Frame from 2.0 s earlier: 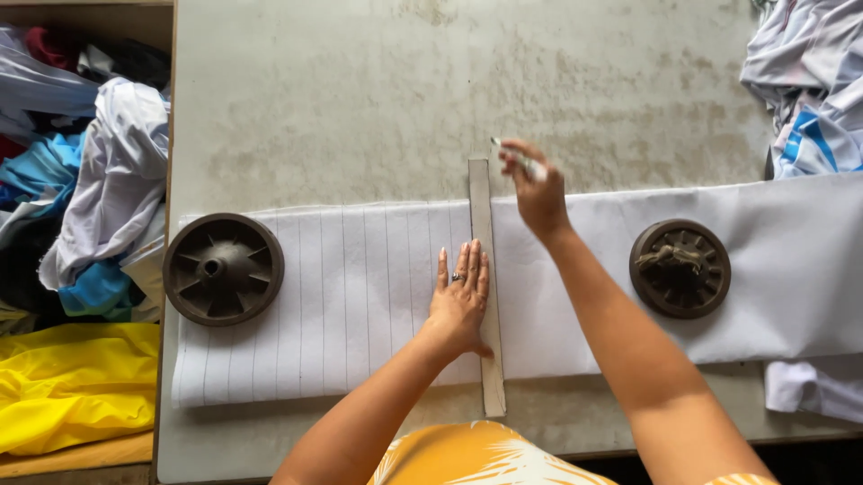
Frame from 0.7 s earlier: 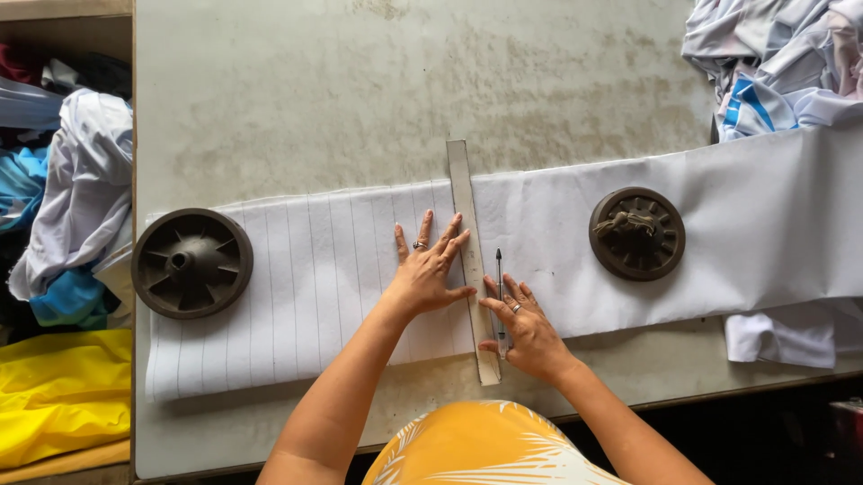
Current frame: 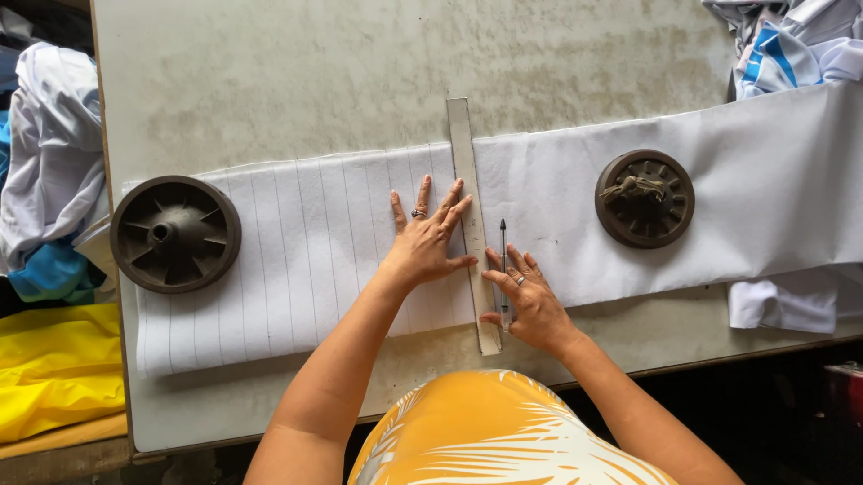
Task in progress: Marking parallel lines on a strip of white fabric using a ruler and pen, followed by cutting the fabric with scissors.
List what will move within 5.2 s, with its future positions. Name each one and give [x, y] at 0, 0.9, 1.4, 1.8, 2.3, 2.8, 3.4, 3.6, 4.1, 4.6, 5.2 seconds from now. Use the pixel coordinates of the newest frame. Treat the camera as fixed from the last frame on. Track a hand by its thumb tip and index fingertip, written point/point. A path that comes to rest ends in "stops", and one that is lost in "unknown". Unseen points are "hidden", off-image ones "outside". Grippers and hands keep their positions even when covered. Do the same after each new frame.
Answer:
clear ballpoint pen with black tip: [504, 273] [504, 275] [503, 274] [504, 275] [504, 275] [505, 273] [504, 273] [504, 273] [504, 273] [514, 278] [524, 286]
left hand: [478, 261]/[468, 196] [478, 263]/[468, 198] [477, 263]/[466, 198] [475, 264]/[466, 199] [476, 264]/[466, 199] [482, 301]/[472, 203] stops

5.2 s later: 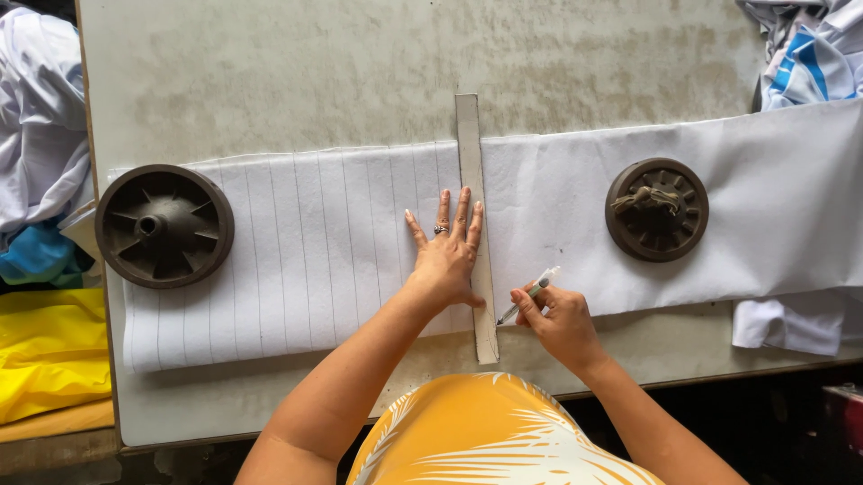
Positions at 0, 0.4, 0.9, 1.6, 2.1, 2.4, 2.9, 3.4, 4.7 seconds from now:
long flat grey ruler: [477, 229] [475, 232] [477, 233] [500, 234] stops
clear ballpoint pen with black tip: [529, 296] [504, 186] [512, 227] [526, 281] stops
left hand: [481, 311]/[477, 207] [479, 311]/[477, 207] [479, 300]/[476, 205] [501, 284]/[496, 194] [503, 283]/[496, 195] [503, 282]/[495, 194] [502, 284]/[496, 195] [502, 285]/[495, 195] [502, 294]/[496, 196]
right hand: [514, 294]/[517, 310] [489, 178]/[500, 202] [486, 253]/[495, 219] [501, 323]/[504, 274] stops

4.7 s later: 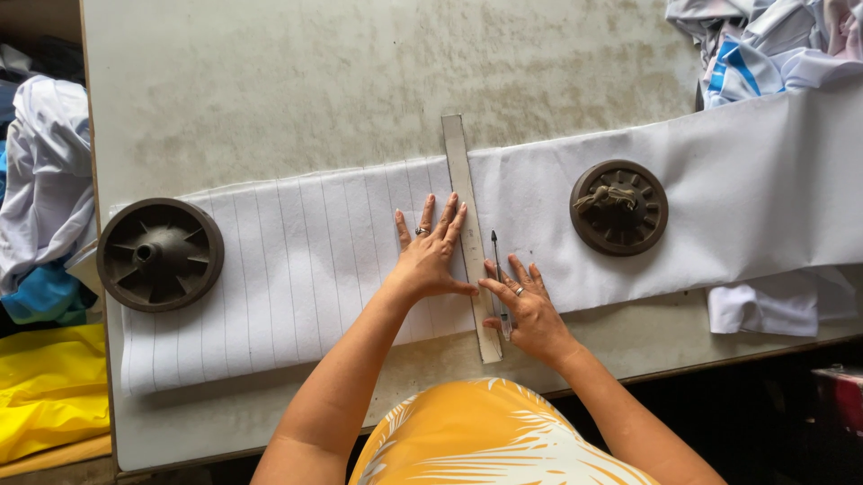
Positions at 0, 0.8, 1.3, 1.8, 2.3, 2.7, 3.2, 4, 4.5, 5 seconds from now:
long flat grey ruler: [472, 238] [471, 238] [469, 237] [467, 239] [471, 240] [471, 241] [489, 238] stops
clear ballpoint pen with black tip: [500, 286] [538, 308] [513, 285] [490, 122] [515, 289] [543, 306] [526, 299] [530, 295] stops
left hand: [477, 297]/[463, 206] [479, 304]/[465, 209] [478, 302]/[461, 209] [476, 304]/[461, 211] [478, 306]/[463, 210] [482, 303]/[463, 208] [501, 295]/[483, 204] stops
right hand: [481, 325]/[478, 282] [525, 309]/[520, 310] [502, 276]/[513, 304] [476, 118]/[477, 123] [505, 294]/[500, 273] [530, 332]/[514, 301] [502, 336]/[500, 291] stops

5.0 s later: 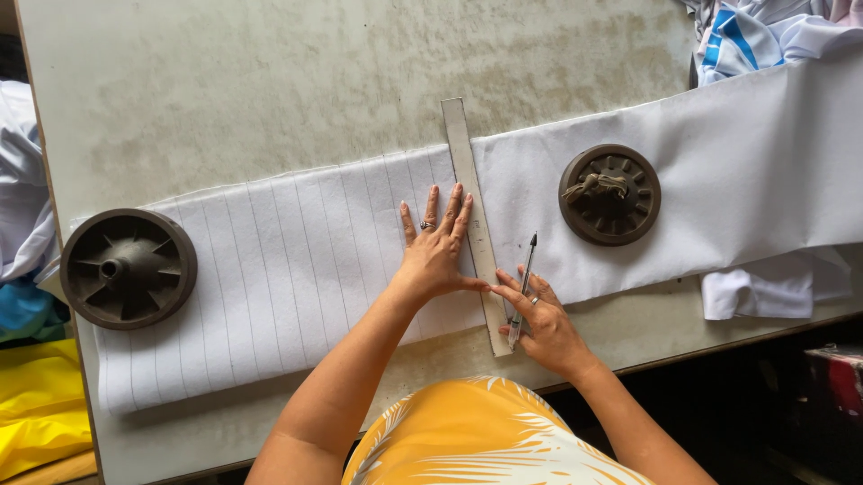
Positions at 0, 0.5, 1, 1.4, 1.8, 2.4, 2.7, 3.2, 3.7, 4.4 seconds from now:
clear ballpoint pen with black tip: [523, 288] [523, 290] [529, 275] [505, 182] [499, 182] [535, 315] [504, 299] stops
left hand: [493, 294]/[468, 198] [493, 294]/[469, 198] [488, 296]/[465, 199] [487, 296]/[467, 201] [484, 297]/[466, 201] [493, 296]/[479, 212] [330, 309]/[280, 292] [188, 368]/[143, 354] [240, 372]/[192, 352] [233, 364]/[194, 348]
right hand: [494, 333]/[490, 288] [494, 335]/[489, 288] [511, 304]/[504, 264] [499, 184]/[493, 163] [490, 186]/[485, 165] [531, 331]/[512, 312] [492, 320]/[491, 294] [495, 316]/[491, 292] [493, 326]/[488, 296] [491, 325]/[485, 298]

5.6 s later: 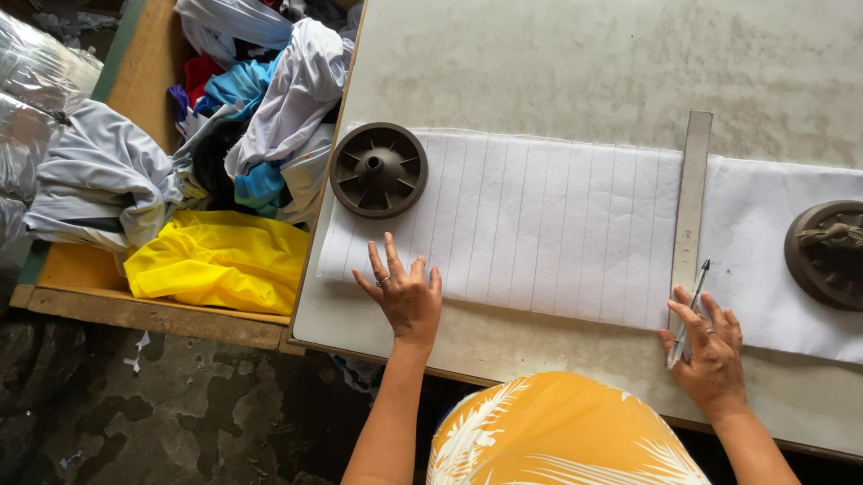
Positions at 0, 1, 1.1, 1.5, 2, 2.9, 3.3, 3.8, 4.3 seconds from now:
long flat grey ruler: [689, 233] [689, 237] [688, 237] [688, 239] [689, 241] [691, 237] [693, 238] [719, 252] [734, 258]
clear ballpoint pen with black tip: [689, 313] [688, 312] [690, 312] [688, 314] [688, 316] [690, 315] [691, 316] [723, 332] [736, 328]
left hand: [432, 269]/[424, 266] [507, 276]/[501, 268] [513, 276]/[512, 266] [499, 272]/[527, 270] [538, 279]/[557, 280] [605, 287]/[622, 289] [611, 287]/[625, 291] [644, 292]/[663, 292] [639, 289]/[660, 291]
right hand: [666, 338]/[674, 307] [660, 333]/[669, 303] [660, 334]/[669, 304] [660, 334]/[669, 305] [658, 337]/[670, 306] [659, 334]/[672, 303] [661, 333]/[673, 303] [695, 353]/[704, 324] [714, 349]/[719, 320]

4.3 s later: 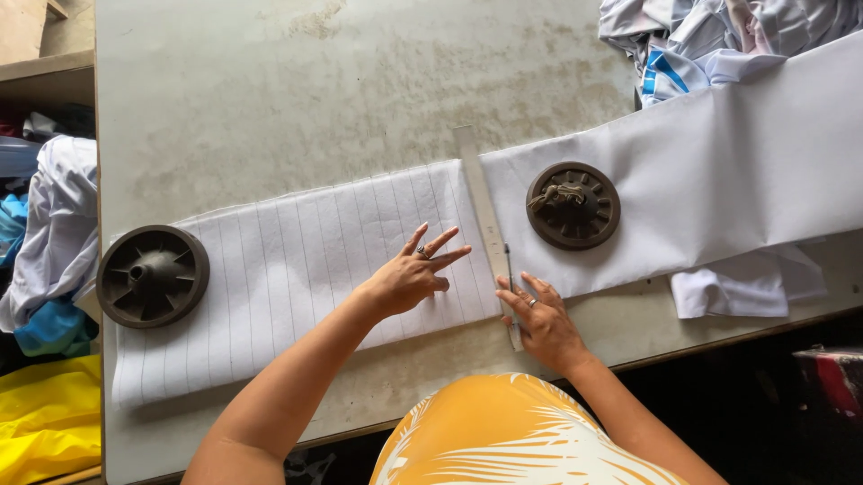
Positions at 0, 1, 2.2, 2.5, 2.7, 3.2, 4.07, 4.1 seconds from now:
long flat grey ruler: [491, 238] [474, 229] stops
clear ballpoint pen with black tip: [512, 296] [495, 284] [508, 282] [509, 282] [508, 282] [507, 283] [489, 175] [490, 175]
left hand: [427, 294]/[441, 289] [476, 255]/[460, 212] [482, 269]/[463, 213] [485, 279]/[463, 212] [484, 279]/[463, 212] unknown
right hand: [506, 320]/[497, 294] [490, 311]/[477, 285] [504, 313]/[490, 282] [502, 312]/[489, 281] [503, 312]/[490, 284] [505, 311]/[488, 285] [483, 179]/[475, 160] [483, 178]/[475, 160]

